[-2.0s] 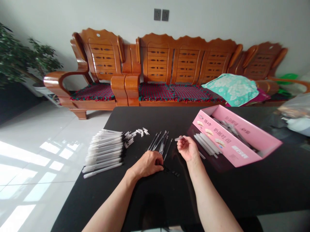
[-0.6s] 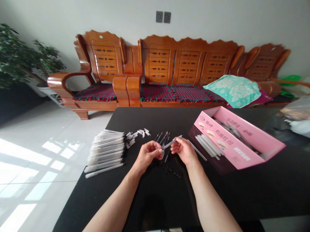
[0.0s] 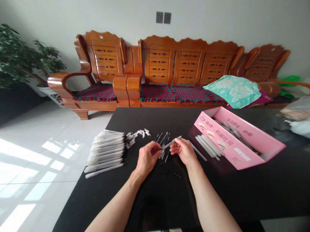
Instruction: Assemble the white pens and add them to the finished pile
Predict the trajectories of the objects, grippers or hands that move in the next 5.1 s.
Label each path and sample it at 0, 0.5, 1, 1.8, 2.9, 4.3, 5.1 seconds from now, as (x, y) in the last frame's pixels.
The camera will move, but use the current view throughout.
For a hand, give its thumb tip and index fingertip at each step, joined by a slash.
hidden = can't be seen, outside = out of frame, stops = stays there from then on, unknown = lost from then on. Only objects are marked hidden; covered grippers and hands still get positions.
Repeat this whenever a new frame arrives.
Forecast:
translucent pen cap: hidden hidden hidden hidden hidden (158, 145) (166, 146)
left hand: (163, 151)/(161, 150) (160, 144)/(161, 154) (162, 147)/(162, 155) (162, 148)/(160, 155) (149, 144)/(149, 144) (160, 144)/(157, 144) (165, 148)/(164, 150)

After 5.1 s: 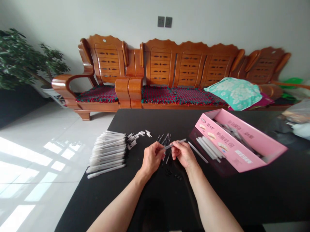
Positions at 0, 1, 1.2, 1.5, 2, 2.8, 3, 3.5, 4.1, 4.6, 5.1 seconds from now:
white pen barrel: (198, 153) (198, 153) (198, 153) (198, 153) (191, 145) (180, 147) (181, 144) (186, 142) (186, 139) (182, 139) (181, 141)
thin ink refill: hidden hidden hidden hidden (153, 145) (156, 144) (156, 140) (166, 147) (168, 147) (168, 147) hidden
left hand: (165, 149)/(164, 151) (97, 148)/(97, 147) (95, 150)/(97, 148) (97, 150)/(97, 145) (129, 139)/(130, 134) (149, 150)/(149, 152) (149, 147)/(149, 149) (157, 153)/(157, 154) (157, 154)/(157, 155) (160, 154)/(161, 154) (146, 144)/(149, 140)
right hand: (174, 142)/(171, 144) (179, 138)/(174, 138) (180, 138)/(174, 138) (179, 139)/(174, 138) (191, 141)/(192, 142) (181, 138)/(180, 141) (184, 137)/(182, 137) (188, 137)/(187, 135) (189, 137)/(191, 136) (182, 139)/(184, 137) (184, 140)/(184, 138)

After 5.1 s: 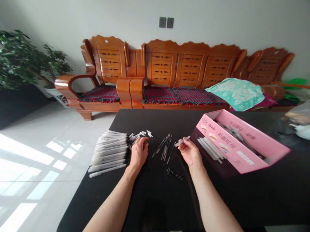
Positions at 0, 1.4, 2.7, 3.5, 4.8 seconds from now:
white pen barrel: (182, 141) (177, 143) (173, 144) stops
left hand: (148, 144)/(150, 140) (161, 154)/(159, 152) (164, 153)/(161, 152) (163, 151)/(161, 154) (162, 149)/(160, 151)
right hand: (185, 140)/(186, 138) (178, 142)/(179, 140) (174, 144)/(175, 142) stops

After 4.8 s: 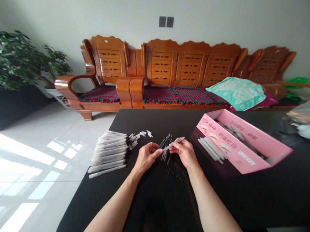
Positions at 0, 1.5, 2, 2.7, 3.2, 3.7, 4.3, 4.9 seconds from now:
white pen barrel: (173, 144) (175, 144) (175, 149) (178, 140) (175, 145) (173, 146) (175, 146) (131, 141)
translucent pen cap: hidden hidden hidden (150, 144) (157, 147) (162, 151) (168, 150) (119, 144)
left hand: (162, 150)/(160, 151) (148, 146)/(149, 141) (141, 144)/(147, 139) (152, 144)/(153, 141) (158, 147)/(154, 146) (163, 151)/(162, 152) (165, 153)/(166, 155) (118, 145)/(120, 143)
right hand: (174, 143)/(176, 142) (176, 143)/(177, 141) (176, 145)/(173, 138) (178, 141)/(176, 140) (174, 144)/(172, 144) (173, 145)/(170, 145) (174, 144)/(173, 146) (180, 140)/(175, 139)

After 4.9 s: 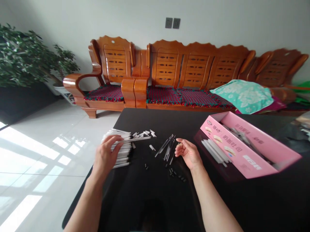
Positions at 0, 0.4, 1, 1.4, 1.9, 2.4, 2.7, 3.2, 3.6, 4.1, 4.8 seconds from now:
white pen barrel: (211, 152) (211, 152) (211, 152) (203, 145) (197, 143) (190, 143) (192, 141) (191, 141) (186, 143) (192, 142) (187, 142)
thin ink refill: hidden hidden (162, 148) (162, 148) (163, 145) (161, 140) (171, 147) (172, 148) (176, 148) hidden hidden
left hand: (123, 143)/(124, 141) (101, 149)/(102, 146) (145, 139)/(147, 135) (154, 149)/(157, 148) (158, 154)/(157, 153) (155, 147)/(155, 149) (161, 152)/(162, 154) (162, 153)/(163, 154) (157, 145)/(160, 143) (153, 146)/(156, 145) (167, 156)/(168, 155)
right hand: (183, 140)/(178, 140) (184, 141)/(179, 140) (203, 143)/(202, 142) (207, 147)/(209, 150) (199, 147)/(199, 149) (192, 141)/(191, 144) (194, 140)/(193, 142) (192, 140)/(192, 143) (190, 143)/(188, 142) (194, 142)/(193, 141) (189, 142)/(188, 141)

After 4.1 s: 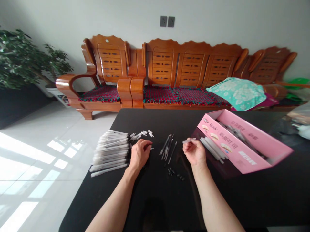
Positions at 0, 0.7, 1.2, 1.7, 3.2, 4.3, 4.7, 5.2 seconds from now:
white pen barrel: (189, 141) (184, 141) (175, 143) (175, 143) (174, 144) (174, 144) (175, 144) (178, 145)
left hand: (151, 146)/(154, 145) (165, 156)/(166, 155) (165, 150)/(161, 150) (164, 149)/(161, 150) (163, 149)/(161, 154) (162, 148)/(162, 149) (163, 150)/(161, 150) (148, 145)/(151, 142)
right hand: (192, 140)/(190, 139) (187, 141)/(185, 139) (177, 143)/(177, 142) (177, 143)/(176, 143) (176, 143)/(175, 144) (175, 143)/(175, 144) (177, 144)/(177, 144) (179, 143)/(177, 136)

